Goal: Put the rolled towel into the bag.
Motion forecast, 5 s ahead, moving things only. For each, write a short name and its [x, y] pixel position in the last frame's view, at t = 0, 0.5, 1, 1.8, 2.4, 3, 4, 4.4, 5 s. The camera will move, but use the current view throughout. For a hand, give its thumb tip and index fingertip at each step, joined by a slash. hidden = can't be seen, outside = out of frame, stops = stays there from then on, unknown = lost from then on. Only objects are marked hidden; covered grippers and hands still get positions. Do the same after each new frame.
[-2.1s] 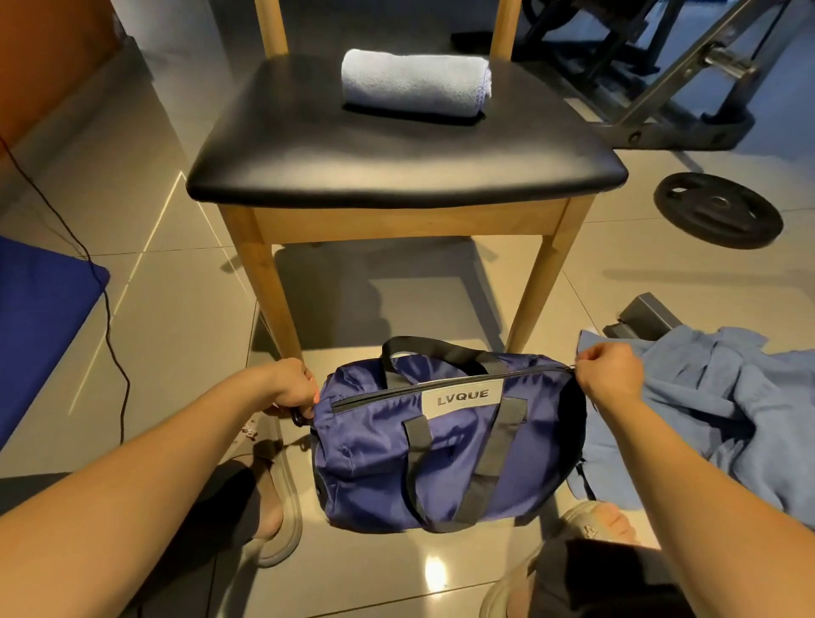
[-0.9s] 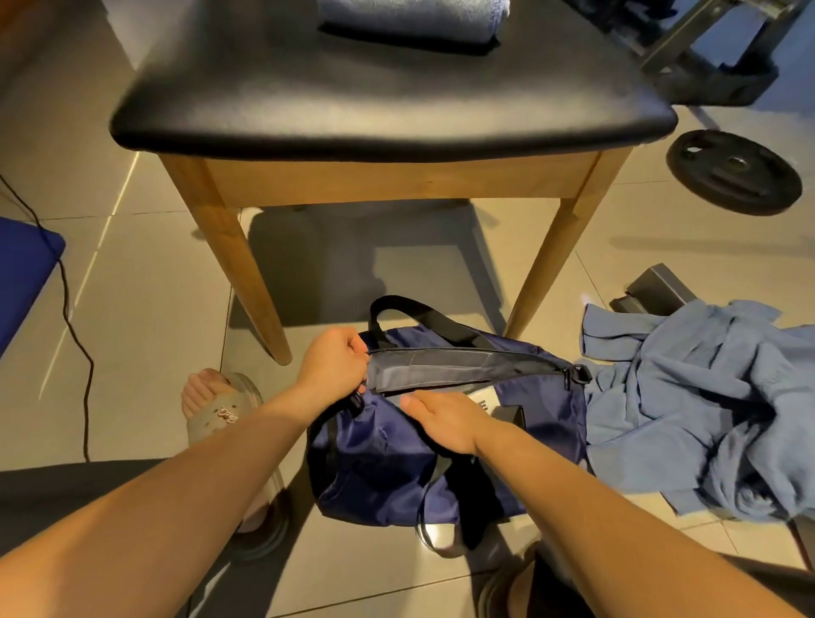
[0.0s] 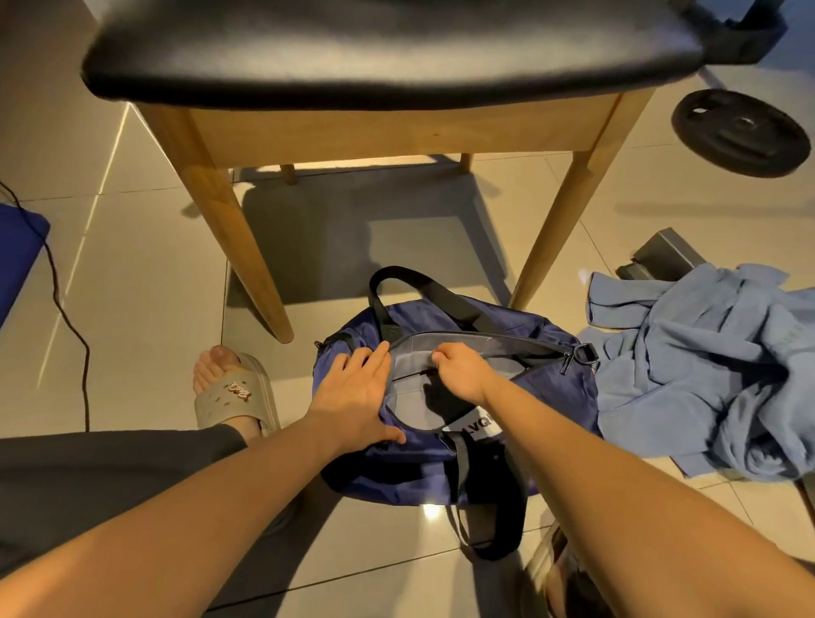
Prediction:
navy duffel bag: [452, 405] [442, 390] [445, 334] [445, 334] [445, 334] [445, 334] [447, 389] [441, 389] [440, 390]
rolled light blue towel: outside outside outside outside outside [449, 261] [421, 369] [408, 366] [400, 382]
left hand: [410, 434]/[390, 344] [406, 422]/[380, 337] [427, 350]/[398, 315] outside outside [470, 247]/[424, 199] [390, 387]/[380, 344] [377, 389]/[386, 340] [381, 386]/[385, 352]
right hand: [439, 354]/[440, 372] [431, 314]/[418, 332] [487, 300]/[470, 311] outside [420, 28]/[426, 16] [447, 197]/[434, 213] [411, 347]/[424, 344] [406, 343]/[406, 341] [401, 393]/[414, 385]

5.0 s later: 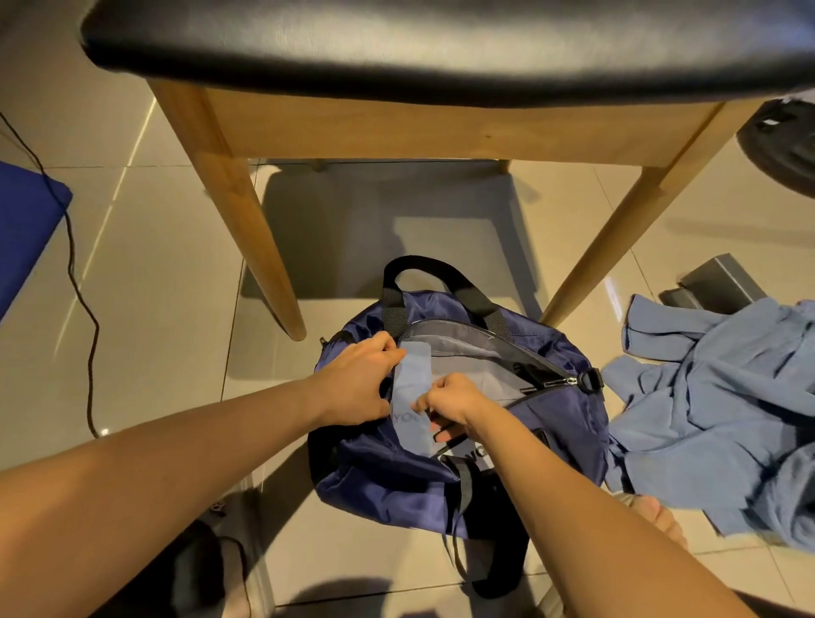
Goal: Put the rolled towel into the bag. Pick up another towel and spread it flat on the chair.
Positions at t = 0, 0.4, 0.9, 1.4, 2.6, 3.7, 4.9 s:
navy duffel bag: [456, 414] [443, 415] [440, 415] [440, 417] [431, 424] [424, 349] [424, 349]
rolled light blue towel: [413, 395] [397, 402] [390, 402] [392, 401] [389, 379] stops
blue-grey microfiber towel: hidden hidden hidden hidden hidden [771, 413] outside
left hand: [392, 403]/[400, 365] [378, 407]/[386, 370] [376, 380]/[398, 332] [379, 342]/[373, 350] [439, 334]/[446, 336] [696, 430]/[690, 440] outside
right hand: [413, 409]/[428, 401] [416, 410]/[410, 411] [392, 394]/[403, 394] [394, 370]/[409, 396] [500, 385]/[488, 383] [784, 438]/[766, 410] outside

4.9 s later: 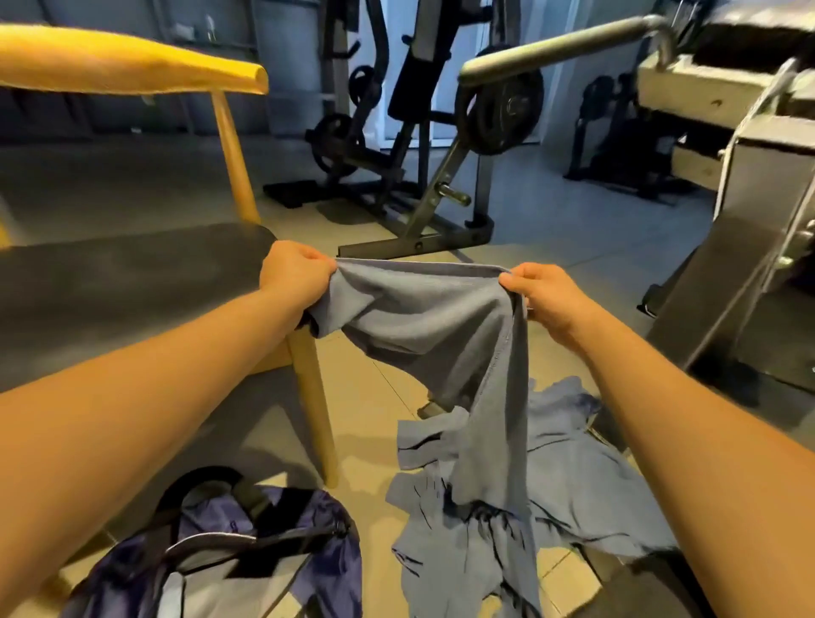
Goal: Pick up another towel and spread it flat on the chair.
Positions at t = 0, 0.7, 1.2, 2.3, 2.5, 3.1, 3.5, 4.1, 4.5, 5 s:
blue-grey microfiber towel: [452, 350] [260, 395] [176, 355] [129, 282] [160, 322] [148, 322] [115, 301] [125, 305] [132, 317] [142, 326]
left hand: [328, 269]/[336, 277] [233, 282]/[236, 289] [83, 220]/[102, 244] outside [28, 258]/[22, 258] outside outside [83, 247]/[87, 224] [112, 268]/[128, 260] [131, 274]/[128, 274]
right hand: [497, 276]/[500, 291] [261, 277]/[276, 286] [252, 318]/[256, 323] [181, 178]/[176, 170] [206, 258]/[207, 255] [208, 313]/[223, 309] [215, 208]/[214, 215] [177, 186]/[165, 202] [151, 203]/[142, 217] [172, 216]/[164, 229]

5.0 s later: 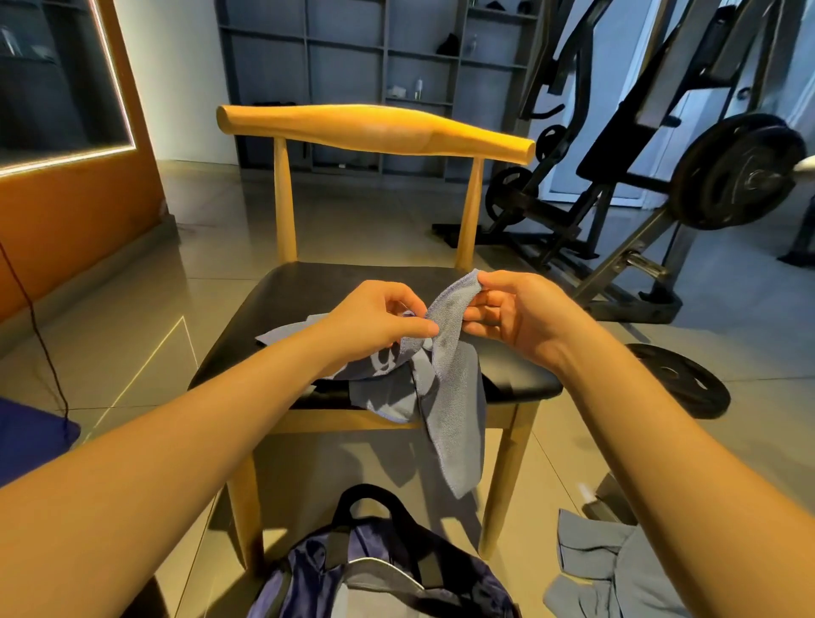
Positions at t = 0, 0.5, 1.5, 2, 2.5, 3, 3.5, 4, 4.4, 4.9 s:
blue-grey microfiber towel: [427, 370] [426, 377] [420, 377] [424, 381] [424, 379] [420, 378] [432, 358] [452, 365] stops
left hand: [438, 325]/[430, 323] [433, 315]/[425, 321] [412, 312]/[426, 311] [419, 311]/[431, 308] [419, 312]/[429, 284] [428, 297]/[432, 296] [406, 321]/[406, 327] [390, 355]/[409, 363] [433, 384]/[399, 364] [425, 389]/[411, 387]
right hand: [474, 278]/[457, 286] [435, 310]/[433, 295] [431, 298]/[431, 308] [423, 296]/[426, 307] [421, 314]/[420, 312] [417, 297]/[427, 307] [488, 245]/[484, 248] [521, 288]/[528, 291] stops

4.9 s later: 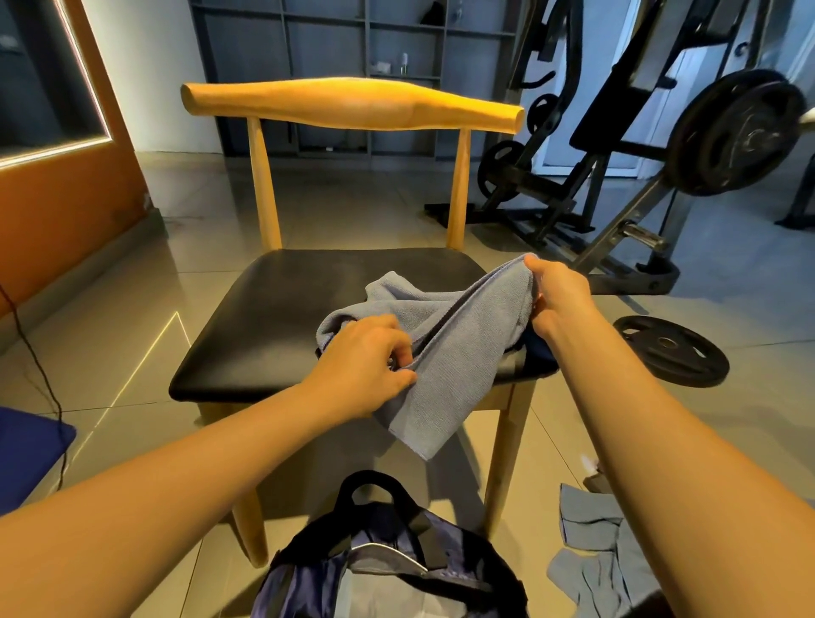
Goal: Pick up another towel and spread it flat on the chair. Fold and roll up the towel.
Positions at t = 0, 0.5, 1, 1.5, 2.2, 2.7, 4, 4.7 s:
blue-grey microfiber towel: [443, 347] [409, 294] [406, 288] [358, 279] [355, 313] [368, 329] [359, 295] [362, 311]
left hand: [417, 375]/[402, 374] [322, 239]/[320, 251] [158, 57]/[169, 71] [79, 113]/[87, 123] [200, 128]/[208, 122] [269, 208]/[258, 217] [251, 227]/[265, 222] [248, 314]/[252, 308]
right hand: [515, 263]/[522, 267] [547, 199]/[533, 204] outside outside [515, 147]/[508, 148] [469, 207]/[465, 210] [468, 239]/[460, 240] [470, 319]/[466, 322]

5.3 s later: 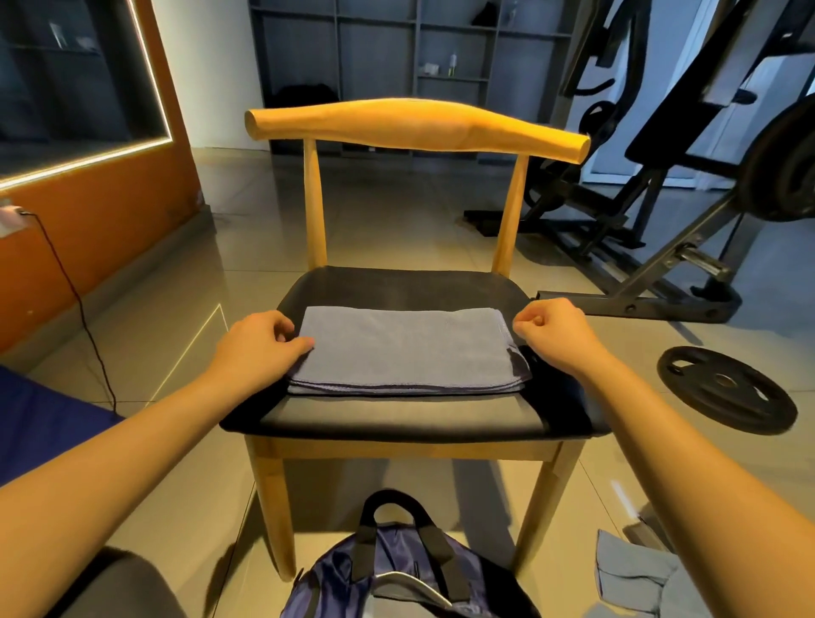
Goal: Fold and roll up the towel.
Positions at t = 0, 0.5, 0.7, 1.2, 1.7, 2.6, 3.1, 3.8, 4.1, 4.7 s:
blue-grey microfiber towel: [407, 349] [412, 353] [414, 353] [412, 343] [407, 342] [387, 346] [392, 348] [405, 347] stops
left hand: [315, 335]/[299, 337] [340, 323]/[323, 298] [332, 322]/[323, 319] [308, 317]/[311, 323] [332, 344]/[329, 341] [341, 399]/[340, 377] [340, 402]/[337, 382] [361, 385]/[362, 385] [364, 376]/[365, 384] [362, 365]/[352, 361]
right hand: [523, 325]/[514, 332] [482, 323]/[487, 325] [487, 312]/[493, 310] [484, 297]/[478, 303] [459, 253]/[468, 240] [395, 415]/[401, 412] [394, 435]/[389, 425] [396, 399]/[407, 384] [386, 417]/[404, 392] [418, 391]/[426, 388]

